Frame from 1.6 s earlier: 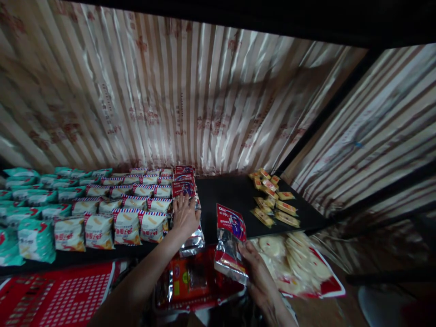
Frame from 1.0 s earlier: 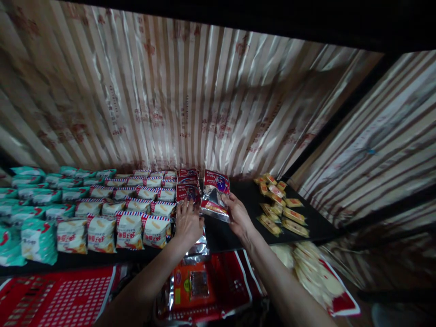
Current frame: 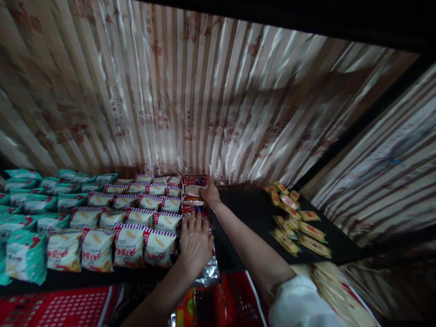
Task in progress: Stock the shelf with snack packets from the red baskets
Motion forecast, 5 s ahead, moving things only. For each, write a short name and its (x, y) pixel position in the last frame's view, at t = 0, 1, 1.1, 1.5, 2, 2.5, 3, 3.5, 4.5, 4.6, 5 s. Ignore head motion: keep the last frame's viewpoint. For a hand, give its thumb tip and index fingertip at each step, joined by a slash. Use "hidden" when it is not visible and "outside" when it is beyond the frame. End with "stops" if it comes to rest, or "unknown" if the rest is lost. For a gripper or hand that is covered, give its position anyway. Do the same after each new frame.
red and silver snack packet: (194, 212) (194, 212) (194, 212) (194, 212) (193, 219) (193, 223) (194, 225) (195, 228) (200, 236) (203, 234) (204, 216)
left hand: (213, 234)/(207, 219) (212, 235)/(207, 220) (212, 235)/(208, 220) (212, 236)/(207, 221) (213, 244)/(208, 229) (209, 251)/(210, 235) (210, 250)/(210, 235) (211, 255)/(211, 241) (214, 274)/(217, 259) (215, 275)/(219, 258) (212, 263)/(213, 240)
right hand: (201, 190)/(205, 179) (196, 187)/(197, 181) (193, 188)/(194, 182) (189, 194)/(188, 188) (189, 192)/(187, 187) (188, 193)/(187, 188) (191, 194)/(189, 191) (203, 197)/(199, 193) (217, 232)/(217, 238) (219, 231)/(218, 237) (217, 210)/(213, 215)

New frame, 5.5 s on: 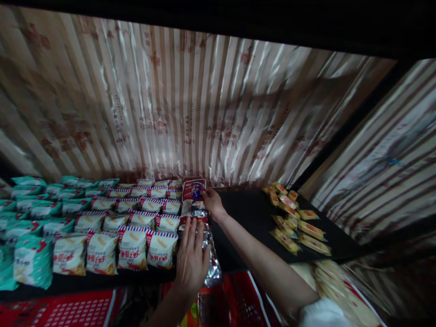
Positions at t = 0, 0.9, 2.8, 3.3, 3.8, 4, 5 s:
red and silver snack packet: hidden hidden hidden hidden (223, 322) outside (240, 322)
left hand: (205, 243)/(203, 223) (197, 273)/(199, 251) (201, 293)/(200, 298) unknown

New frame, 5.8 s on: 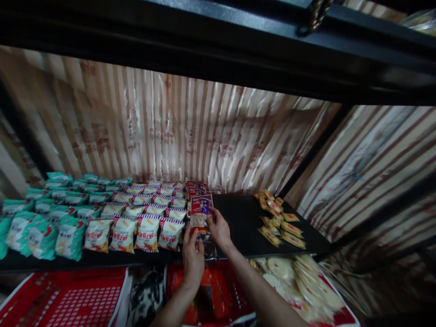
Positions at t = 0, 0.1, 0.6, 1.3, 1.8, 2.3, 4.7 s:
red and silver snack packet: (200, 214) (199, 214) (198, 213) (197, 202) (196, 199) (196, 200) (197, 209)
left hand: (197, 240)/(198, 228) (196, 241)/(198, 229) (194, 242)/(196, 230) (196, 239)/(198, 227) (195, 240)/(198, 229) (194, 242)/(198, 229) (177, 305)/(173, 289)
right hand: (210, 216)/(210, 208) (209, 216)/(209, 209) (204, 216)/(204, 208) (190, 204)/(191, 198) (188, 206)/(191, 197) (188, 206)/(190, 197) (183, 292)/(177, 300)

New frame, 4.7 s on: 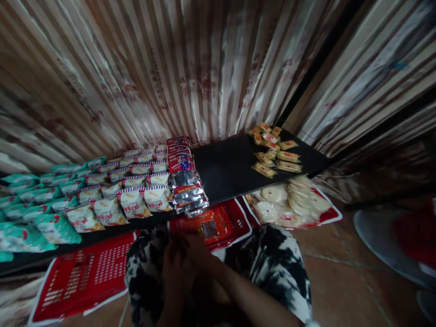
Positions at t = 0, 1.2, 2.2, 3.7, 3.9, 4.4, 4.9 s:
red and silver snack packet: hidden (203, 225) hidden (176, 153) (177, 153) (177, 153) (178, 156)
left hand: (177, 252)/(172, 241) (199, 230)/(199, 226) (195, 200)/(194, 184) (196, 187)/(192, 175) stops
right hand: (182, 241)/(179, 246) (217, 250)/(209, 234) unknown

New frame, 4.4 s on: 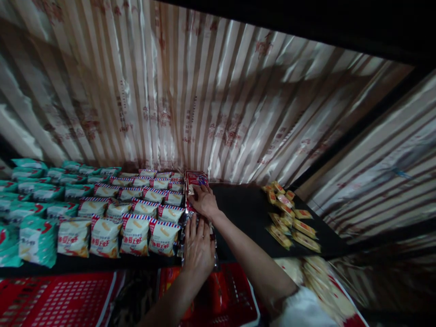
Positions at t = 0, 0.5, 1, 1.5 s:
left hand: (211, 239)/(209, 221) (213, 239)/(208, 222) (212, 240)/(209, 222) (205, 239)/(210, 233)
right hand: (189, 196)/(194, 187) (196, 191)/(194, 189) (201, 193)/(197, 190) (196, 210)/(198, 205)

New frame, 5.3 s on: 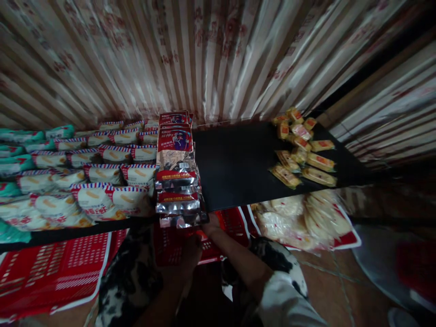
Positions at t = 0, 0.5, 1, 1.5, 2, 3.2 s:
orange snack stick packet: hidden (204, 236) (222, 284) outside (293, 269) (287, 262)
left hand: (198, 240)/(203, 239) (200, 239)/(197, 229) unknown

